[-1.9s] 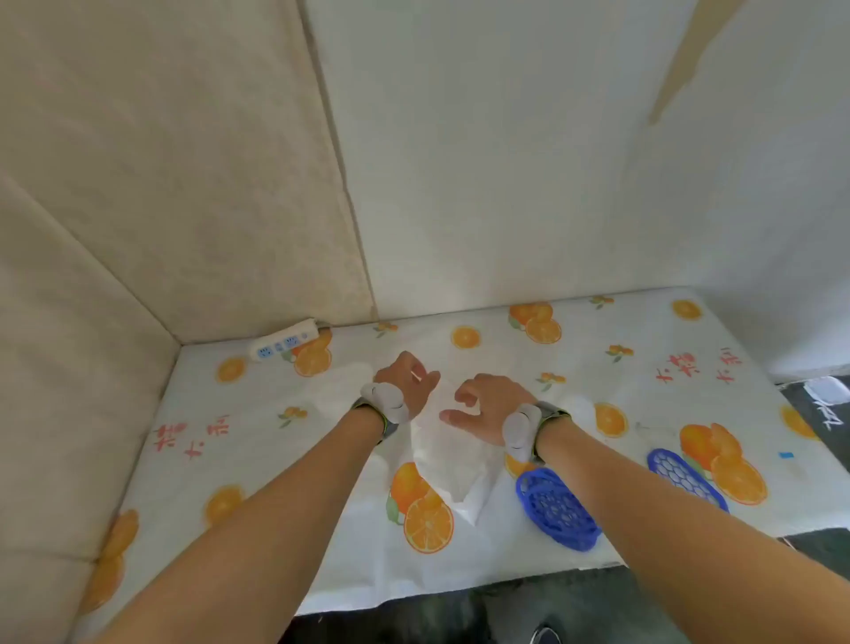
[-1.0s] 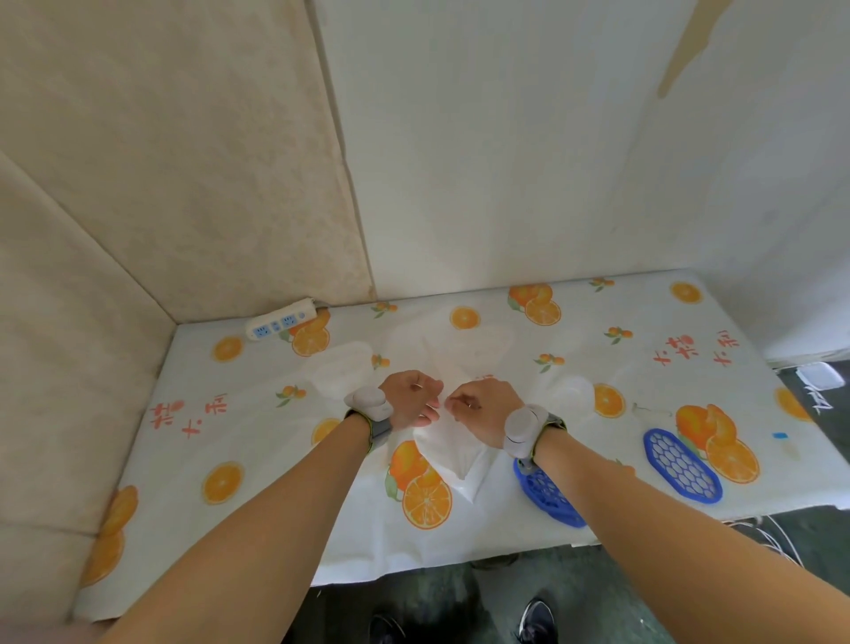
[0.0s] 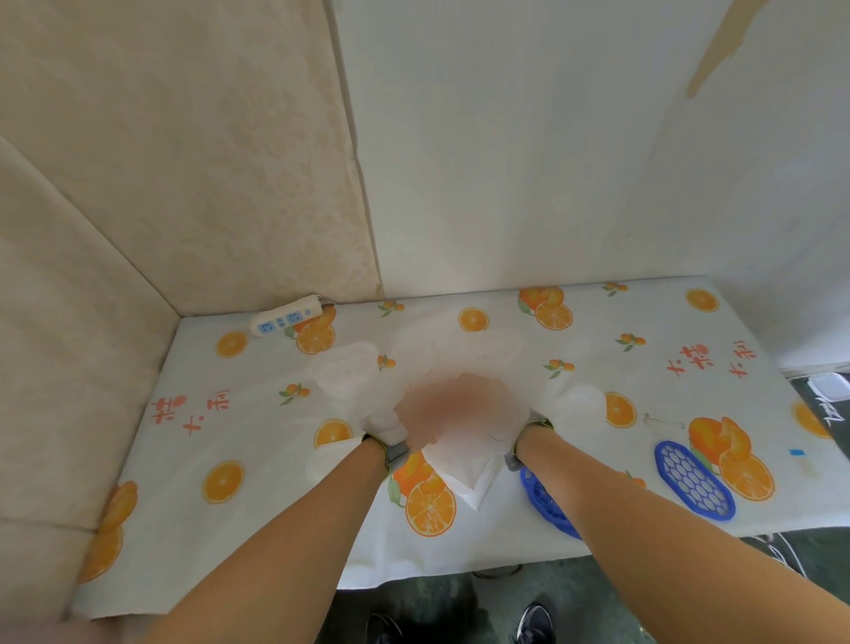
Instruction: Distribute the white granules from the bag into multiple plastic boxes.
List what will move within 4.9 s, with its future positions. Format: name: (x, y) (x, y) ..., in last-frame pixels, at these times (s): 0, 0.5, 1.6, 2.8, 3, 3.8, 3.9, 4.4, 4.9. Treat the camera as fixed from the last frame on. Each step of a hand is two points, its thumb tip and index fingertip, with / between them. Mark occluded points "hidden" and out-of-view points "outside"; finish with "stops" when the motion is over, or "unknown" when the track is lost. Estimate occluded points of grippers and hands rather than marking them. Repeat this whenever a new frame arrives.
left hand: (442, 391)/(444, 413) (428, 403)/(442, 414) (412, 398)/(419, 388) (408, 406)/(419, 391) (408, 407)/(417, 391) (375, 437)/(371, 408) (365, 469)/(355, 412) (355, 489)/(352, 429) (375, 471)/(360, 416)
right hand: (454, 381)/(461, 403) (470, 383)/(474, 403) (464, 377)/(467, 371) (445, 420)/(465, 414) (438, 413)/(444, 408) (440, 389)/(448, 390) (437, 392)/(443, 390) (439, 410)/(445, 412) (450, 407)/(452, 416)

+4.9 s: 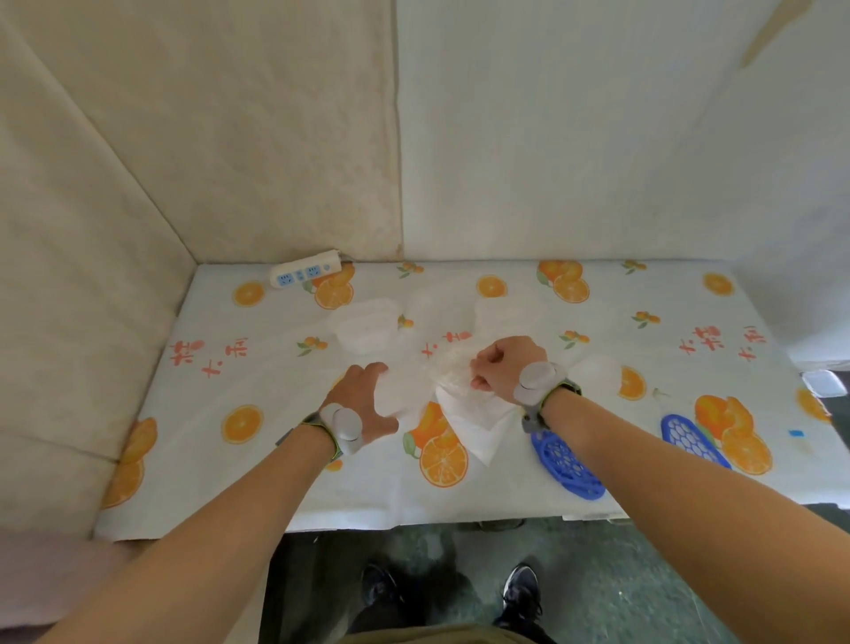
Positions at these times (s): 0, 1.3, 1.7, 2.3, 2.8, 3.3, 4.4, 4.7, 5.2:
small clear plastic scoop: (453, 380) (425, 359) (405, 370) (440, 355) (470, 362) (455, 371) (438, 351) (406, 373) (409, 375)
clear oval plastic box: (400, 392) (406, 381) stops
left hand: (400, 418)/(385, 367) (409, 406)/(394, 348) (407, 405)/(389, 352) (407, 407)/(392, 352) stops
right hand: (477, 362)/(478, 371) (455, 342)/(463, 365) (420, 367)/(420, 366) (458, 344)/(464, 342) (487, 361)/(492, 365) (482, 370)/(491, 374) (463, 333)/(468, 341) (422, 356)/(426, 361) (430, 376)/(432, 384)

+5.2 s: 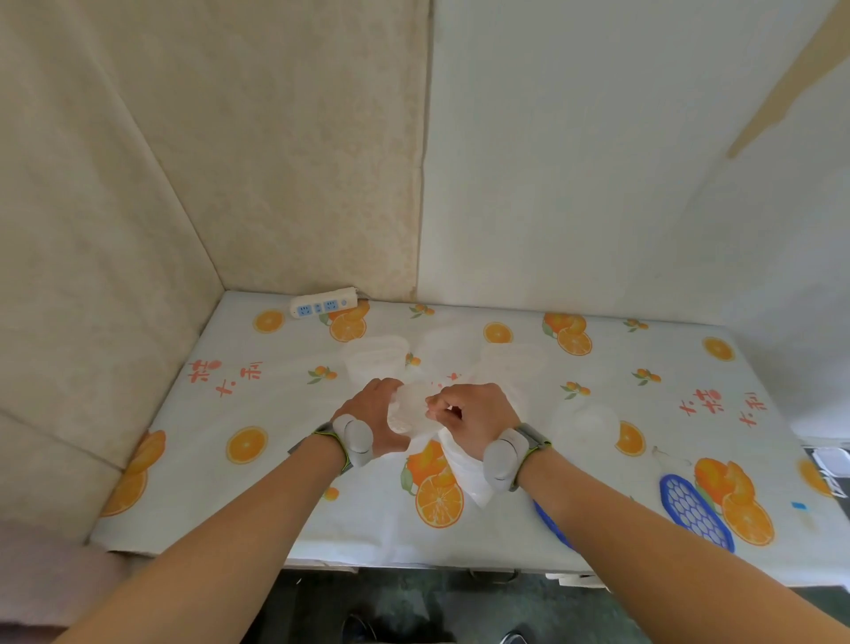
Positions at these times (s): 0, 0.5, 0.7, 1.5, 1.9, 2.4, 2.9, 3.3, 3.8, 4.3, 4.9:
small clear plastic scoop: (414, 405) (476, 389) (471, 405) (462, 411) (478, 402) (425, 399) (410, 407) (440, 382) (468, 402) (456, 409) (475, 404)
right hand: (435, 408)/(435, 416) (496, 381)/(499, 381) (488, 400)/(492, 403) (486, 404)/(488, 411) (508, 389)/(514, 398) (444, 383)/(449, 389) (427, 406)/(427, 408) (460, 384)/(464, 388) (488, 393)/(491, 402) (475, 403)/(482, 412) (498, 393)/(502, 404)

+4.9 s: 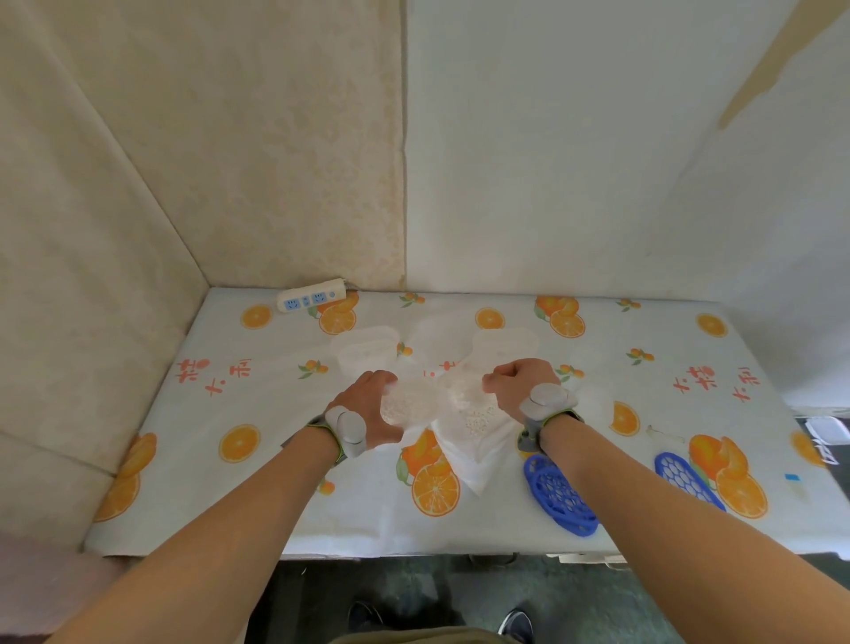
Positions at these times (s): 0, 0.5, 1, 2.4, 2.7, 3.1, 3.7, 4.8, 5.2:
small clear plastic scoop: (465, 393) (464, 371) (404, 395) (462, 391) (452, 396) (449, 399) (470, 387) (400, 400) (401, 380)
right hand: (488, 381)/(492, 392) (489, 358)/(497, 365) (419, 378)/(424, 385) (476, 390)/(480, 392) (466, 393)/(466, 401) (474, 392)/(479, 396) (504, 372)/(509, 385) (415, 400)/(416, 402) (425, 388)/(419, 392)

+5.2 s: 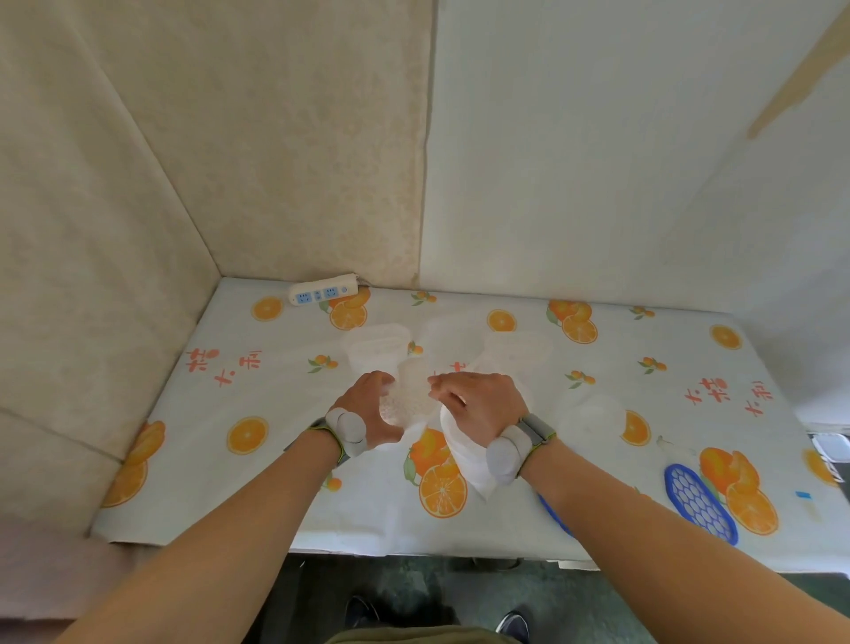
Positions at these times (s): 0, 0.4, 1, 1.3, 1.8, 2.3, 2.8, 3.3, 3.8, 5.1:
small clear plastic scoop: (417, 380) (452, 363) (443, 350) (446, 341) (457, 338) (491, 372) (484, 393) (470, 408) (477, 399) (434, 370)
clear oval plastic box: (408, 402) (391, 430) (382, 442) stops
clear oval plastic box: (377, 348) (377, 348) (377, 348) (377, 348) (386, 341) (408, 373) (420, 387) (422, 392) (419, 383) (419, 383)
left hand: (405, 429)/(391, 379) (384, 464)/(376, 408) (385, 423)/(363, 381) (383, 369)/(363, 324) (383, 363)/(365, 326) (413, 405)/(387, 354) (424, 418)/(391, 366) (420, 425)/(401, 368) (421, 415)/(399, 362) (424, 413)/(399, 365)
right hand: (442, 389)/(435, 393) (470, 350)/(478, 355) (466, 339)/(471, 340) (468, 331)/(474, 334) (476, 328)/(483, 332) (513, 368)/(515, 366) (504, 393)/(500, 397) (491, 408)/(490, 418) (503, 396)/(503, 404) (460, 357)/(464, 361)

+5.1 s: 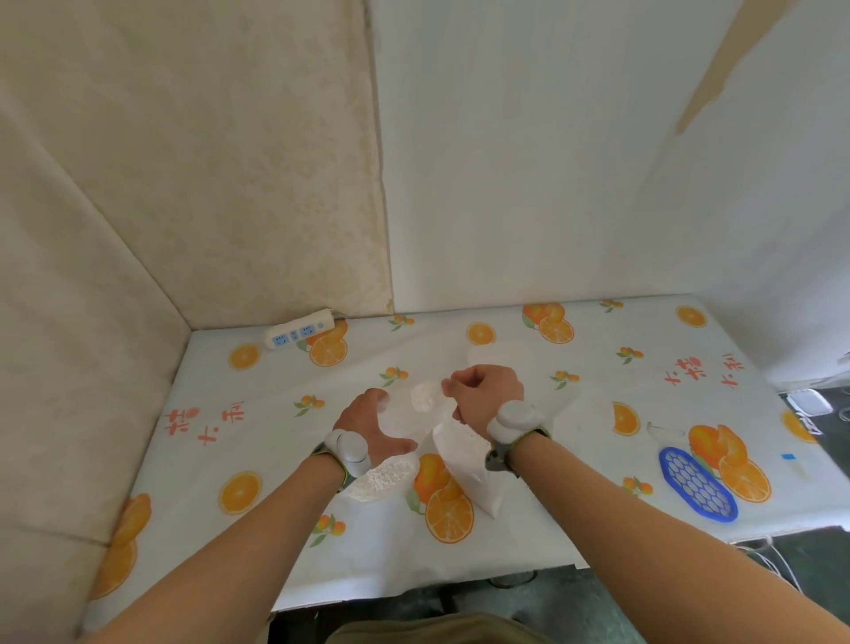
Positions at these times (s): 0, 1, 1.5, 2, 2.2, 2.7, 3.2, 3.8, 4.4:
small clear plastic scoop: (424, 397) (456, 387) (464, 415) (459, 424) (458, 425) (482, 409) (431, 393) (416, 403) (470, 408)
right hand: (447, 381)/(451, 384) (476, 380)/(481, 383) (482, 408)/(485, 414) (476, 419)/(486, 427) (477, 418)/(487, 428) (510, 397)/(511, 399) (451, 374)/(455, 380) (431, 400)/(433, 404) (488, 402)/(493, 406)

